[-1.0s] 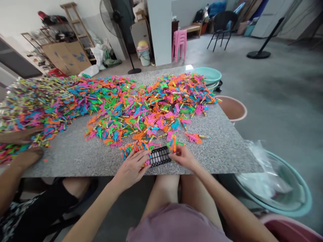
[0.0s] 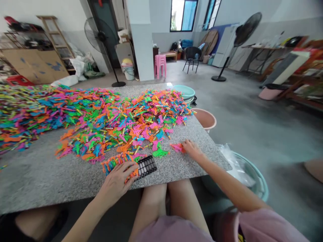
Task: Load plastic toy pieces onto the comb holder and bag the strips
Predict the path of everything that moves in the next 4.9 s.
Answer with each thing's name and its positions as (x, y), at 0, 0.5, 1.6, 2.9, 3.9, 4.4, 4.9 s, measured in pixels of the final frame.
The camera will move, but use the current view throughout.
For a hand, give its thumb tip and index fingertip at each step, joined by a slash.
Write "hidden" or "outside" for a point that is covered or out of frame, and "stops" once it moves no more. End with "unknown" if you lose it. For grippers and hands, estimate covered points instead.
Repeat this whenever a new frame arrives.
black comb holder with toy pieces: (131, 169) (127, 175) (129, 172) (128, 170) (128, 173) stops
pink and orange toy pieces: (178, 148) (139, 157) hidden hidden hidden hidden hidden
green toy pieces: (160, 153) (160, 153) (155, 148) (137, 172) hidden hidden hidden
green and pink toy pieces: hidden hidden hidden hidden (171, 147) (176, 152) (141, 157)
left hand: (136, 174)/(139, 168) (133, 179)/(137, 172) (134, 182)/(139, 170) (137, 179)/(140, 167) (135, 177)/(138, 169) stops
right hand: (190, 146)/(186, 146) (137, 166)/(135, 162) (154, 158)/(150, 153) (141, 181)/(139, 176) (157, 152)/(163, 149) (178, 160)/(179, 157) (140, 162)/(137, 159)

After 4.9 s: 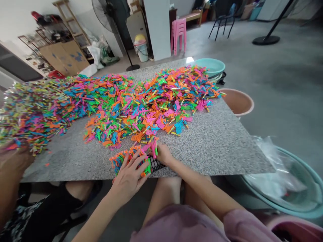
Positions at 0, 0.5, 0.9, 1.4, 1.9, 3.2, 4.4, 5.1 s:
green and pink toy pieces: (154, 149) (150, 156) (150, 157) hidden hidden hidden hidden hidden
blue toy pieces: (179, 126) (179, 126) (179, 126) (177, 121) (181, 140) (151, 163) hidden hidden
orange toy pieces: hidden hidden hidden hidden (171, 133) (171, 133) (158, 146) (149, 150)
right hand: (153, 153)/(150, 150) (152, 152)/(149, 150) (150, 156)/(147, 154) (166, 128)/(171, 124) (178, 148)/(181, 148) (159, 165)/(157, 156) (153, 153)/(152, 147) (151, 153)/(148, 149)

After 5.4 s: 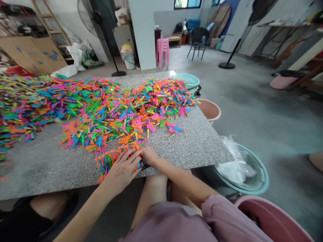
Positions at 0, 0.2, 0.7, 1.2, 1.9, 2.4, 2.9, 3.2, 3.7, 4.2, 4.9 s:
pink and blue toy pieces: (175, 128) (175, 128) (175, 132) (153, 149) (148, 152) (144, 157) (138, 162) (138, 160) hidden hidden hidden
pink and green toy pieces: hidden (148, 144) (150, 146) (150, 146) (150, 146) (150, 146) (150, 146) (150, 146) (150, 146) (173, 141) (175, 139)
right hand: (140, 157)/(136, 152) (147, 150)/(143, 146) (180, 141)/(179, 138) (154, 162)/(158, 162) (146, 163)/(146, 162) (144, 164)/(144, 161) (144, 166)/(143, 163) (143, 165)/(142, 163) (142, 159)/(141, 155) (161, 151)/(161, 153) (172, 149)/(173, 149)

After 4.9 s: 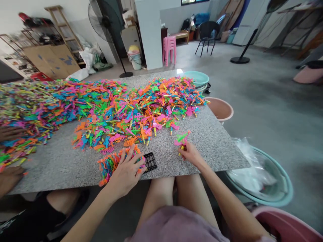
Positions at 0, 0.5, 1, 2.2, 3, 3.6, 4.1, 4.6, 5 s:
pink and green toy pieces: (182, 140) (146, 151) (145, 152) hidden hidden hidden hidden hidden hidden
pink toy piece: hidden hidden hidden (179, 132) (148, 159) hidden hidden hidden hidden
green and orange toy pieces: hidden hidden hidden (166, 137) (166, 137) (168, 141) (161, 143) (144, 143) (142, 149)
left hand: (144, 167)/(147, 165) (144, 167)/(147, 165) (143, 167)/(146, 165) (144, 164)/(147, 162) (142, 165)/(150, 155) (146, 166)/(147, 160) stops
right hand: (179, 150)/(179, 150) (145, 154)/(143, 148) (146, 155)/(143, 149) (178, 142)/(181, 144) (149, 166)/(149, 162) (171, 136)/(170, 138) (153, 150)/(153, 149) (145, 152)/(140, 146) (144, 154)/(140, 150)

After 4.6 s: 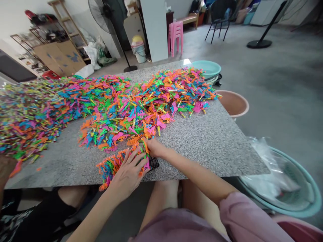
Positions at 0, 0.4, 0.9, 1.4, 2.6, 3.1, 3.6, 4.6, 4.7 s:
black comb holder with toy pieces: (129, 167) (126, 168) (127, 167) (126, 168) hidden (123, 169) (122, 172) (122, 169) (121, 169)
green and orange toy pieces: (145, 147) (142, 154) hidden hidden hidden hidden hidden hidden hidden
pink and orange toy pieces: hidden hidden (161, 139) (160, 153) hidden hidden hidden hidden hidden
pink and orange toy pieces: hidden hidden hidden hidden hidden (158, 122) (169, 130) (145, 154) (145, 154)
right hand: (147, 152)/(143, 146) (147, 154)/(143, 150) (156, 144)/(158, 143) (154, 165)/(153, 162) unknown

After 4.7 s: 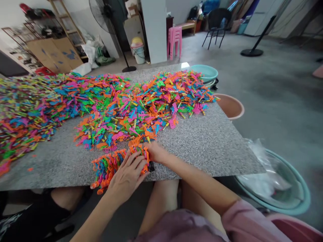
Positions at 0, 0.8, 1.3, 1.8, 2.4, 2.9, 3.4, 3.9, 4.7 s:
pink and orange toy pieces: (174, 122) (174, 122) (174, 114) (161, 156) (145, 163) hidden hidden hidden hidden
blue and orange toy pieces: hidden hidden hidden hidden hidden hidden hidden (151, 127) (154, 146)
left hand: (147, 171)/(148, 163) (145, 168)/(148, 160) (143, 168)/(146, 160) (144, 168)/(146, 161) (148, 168)/(149, 157) (146, 168)/(147, 158) (145, 169)/(148, 160) (143, 172)/(148, 162) (142, 176)/(148, 165)

